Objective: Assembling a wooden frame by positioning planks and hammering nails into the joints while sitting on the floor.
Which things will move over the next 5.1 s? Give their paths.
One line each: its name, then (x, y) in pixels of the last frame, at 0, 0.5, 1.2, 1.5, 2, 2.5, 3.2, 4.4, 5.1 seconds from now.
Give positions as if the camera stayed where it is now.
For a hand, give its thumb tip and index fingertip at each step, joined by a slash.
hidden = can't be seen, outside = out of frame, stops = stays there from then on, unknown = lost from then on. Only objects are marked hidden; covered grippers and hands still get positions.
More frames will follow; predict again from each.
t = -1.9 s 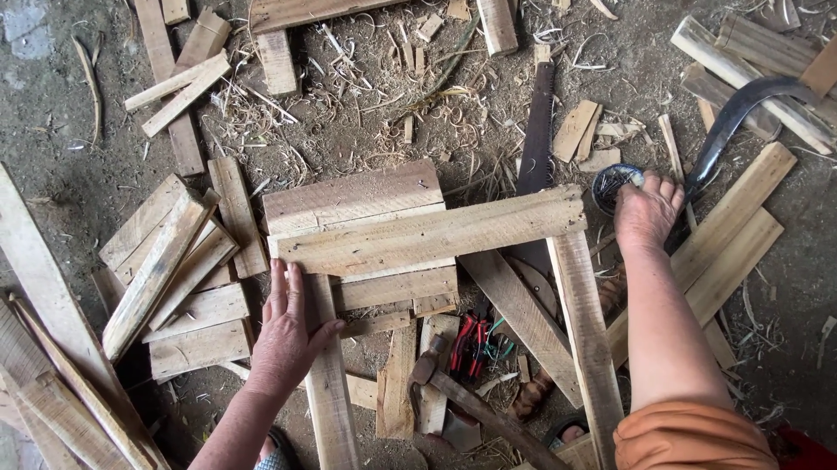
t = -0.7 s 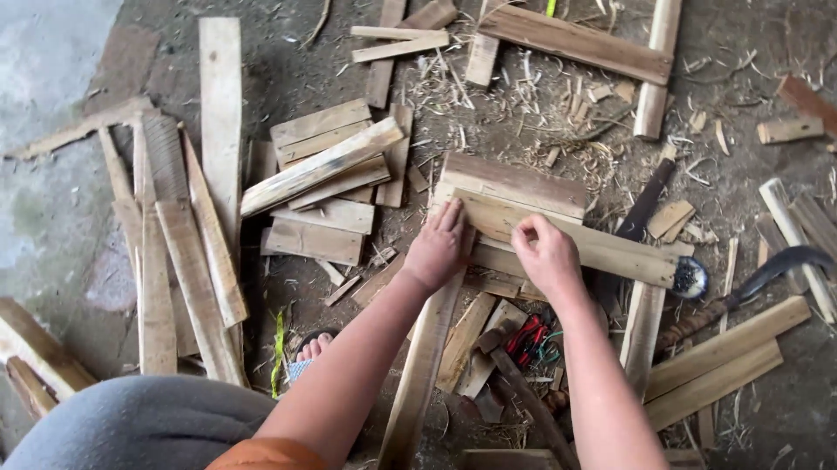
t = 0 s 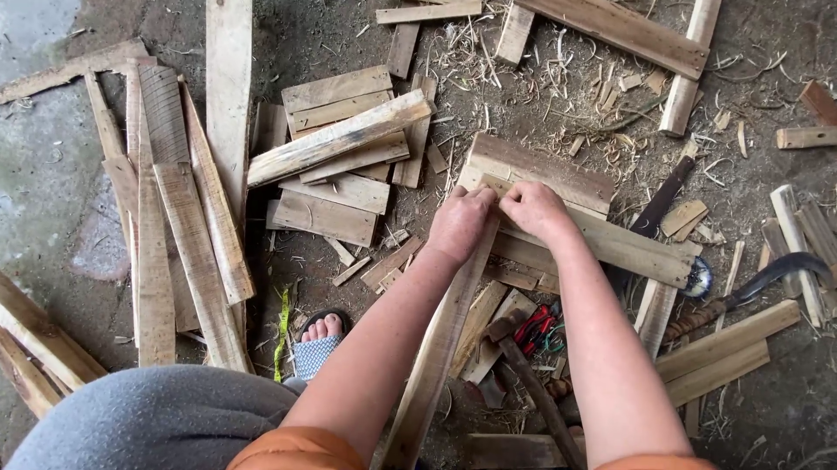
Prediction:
wooden-handled claw hammer: (530, 379) (530, 379) (530, 379) (526, 382) (533, 381) (553, 284) (546, 263) (529, 261) (537, 258)
left hand: (482, 203)/(490, 206) (496, 206)/(496, 203) (496, 211)/(496, 209) (492, 203)/(496, 205) (493, 203)/(498, 203) (496, 210)/(497, 206) (496, 210)/(495, 207) (487, 198)/(476, 195) (485, 197)/(477, 194)
right hand: (502, 206)/(505, 211) (503, 203)/(503, 210) (525, 320)/(532, 313) (503, 378)/(528, 364) (519, 380)/(529, 368) (530, 284)/(542, 287) (518, 255)/(540, 233) (511, 258)/(530, 238) (514, 255)/(538, 233)

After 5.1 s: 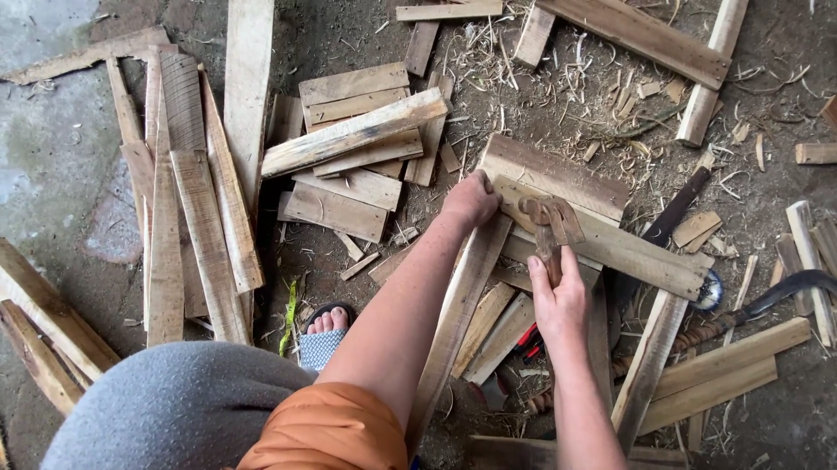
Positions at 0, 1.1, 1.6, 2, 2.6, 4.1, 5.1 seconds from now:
U-shaped wooden frame: (602, 242) (603, 241) (631, 253) (605, 240) (632, 254) (596, 239) (603, 240)
wooden-handled claw hammer: (552, 264) (544, 260) (569, 260) (550, 252) (573, 265) (537, 251) (546, 245)
right hand: (529, 260)/(553, 238) (523, 257)/(534, 258) (544, 245)/(565, 227) (527, 250)/(546, 236) (545, 251)/(561, 246) (511, 234)/(529, 214) (528, 234)/(535, 228)

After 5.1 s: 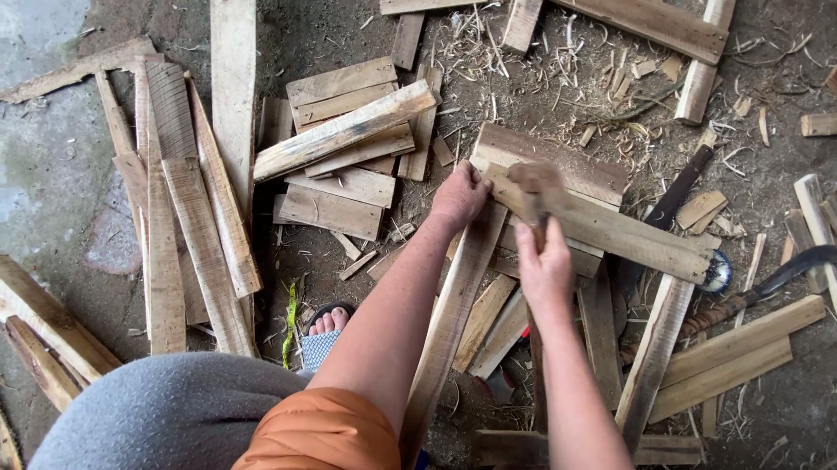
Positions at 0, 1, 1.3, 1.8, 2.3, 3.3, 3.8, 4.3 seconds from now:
right hand: (521, 225)/(528, 219) (528, 224)/(531, 228) (520, 228)/(528, 233) (513, 229)/(521, 235) (516, 234)/(528, 238) (529, 230)/(537, 228) (538, 233)/(544, 242) (519, 225)/(539, 216)

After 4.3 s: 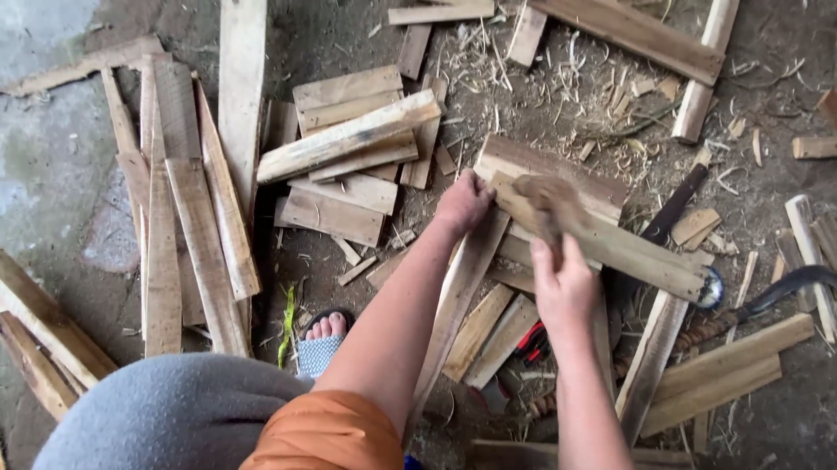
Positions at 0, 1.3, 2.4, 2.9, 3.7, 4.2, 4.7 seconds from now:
U-shaped wooden frame: (602, 242) (595, 242) (609, 253) (604, 249) (631, 246) (802, 245) (700, 188)
wooden-handled claw hammer: hidden (613, 411) outside outside stops
left hand: (495, 190)/(482, 193) (487, 192)/(481, 194) (469, 316)/(447, 298) (492, 320)/(470, 306) (506, 342)/(498, 323) (546, 350)/(539, 320) (486, 279)/(473, 258)
right hand: (527, 239)/(546, 232) (537, 328)/(554, 319) (500, 382)/(515, 368) (605, 392)/(631, 386) (605, 411)/(617, 413) (703, 444)/(733, 451) (654, 415)/(683, 418)

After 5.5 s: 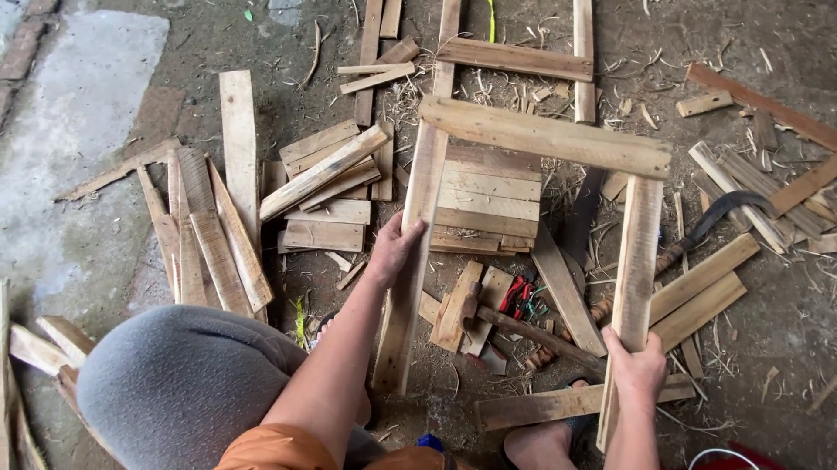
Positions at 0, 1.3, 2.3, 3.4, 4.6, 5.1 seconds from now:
U-shaped wooden frame: (544, 137) (536, 207) stops
wooden-handled claw hammer: (530, 333) (530, 333) (481, 270) (405, 122) (416, 131) (400, 119)
left hand: (425, 223)/(422, 213) (442, 270)/(433, 260) (433, 264)/(426, 268) stops
right hand: (607, 332)/(630, 342) (583, 379)/(608, 384) (522, 339)/(525, 325) (473, 224)/(493, 225) (475, 243)/(493, 246) (475, 239)/(495, 241)

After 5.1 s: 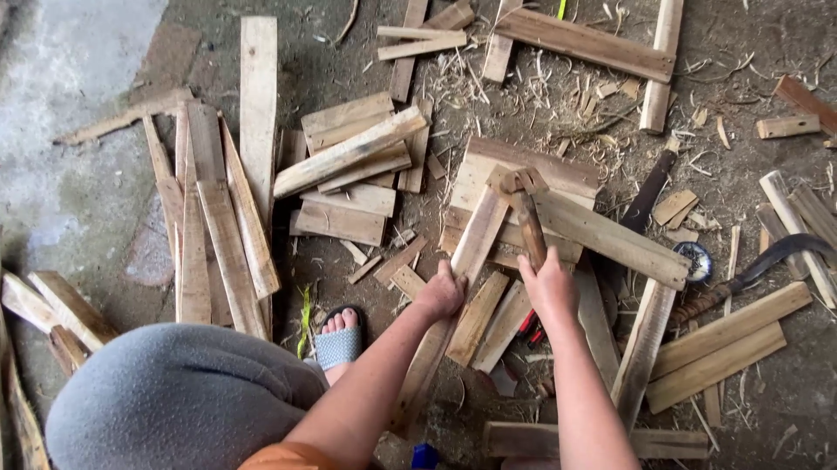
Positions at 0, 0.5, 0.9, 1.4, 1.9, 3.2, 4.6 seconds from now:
U-shaped wooden frame: (590, 228) (590, 228) (593, 226) (593, 226) (592, 228) (595, 225) (719, 281)
wooden-handled claw hammer: (534, 245) (548, 245) (546, 235) (548, 237) (541, 235) (562, 224) (553, 426)
left hand: (467, 278)/(454, 277) (467, 276)/(455, 276) (467, 277)/(455, 276) (469, 276)/(457, 275) (468, 278)/(456, 279) (470, 275)/(459, 276) (532, 333)/(527, 314)
right hand: (521, 258)/(541, 262) (526, 251)/(537, 262) (527, 243)/(537, 250) (526, 245)/(540, 259) (521, 242)/(534, 254) (540, 225)/(555, 242) (688, 394)/(721, 394)

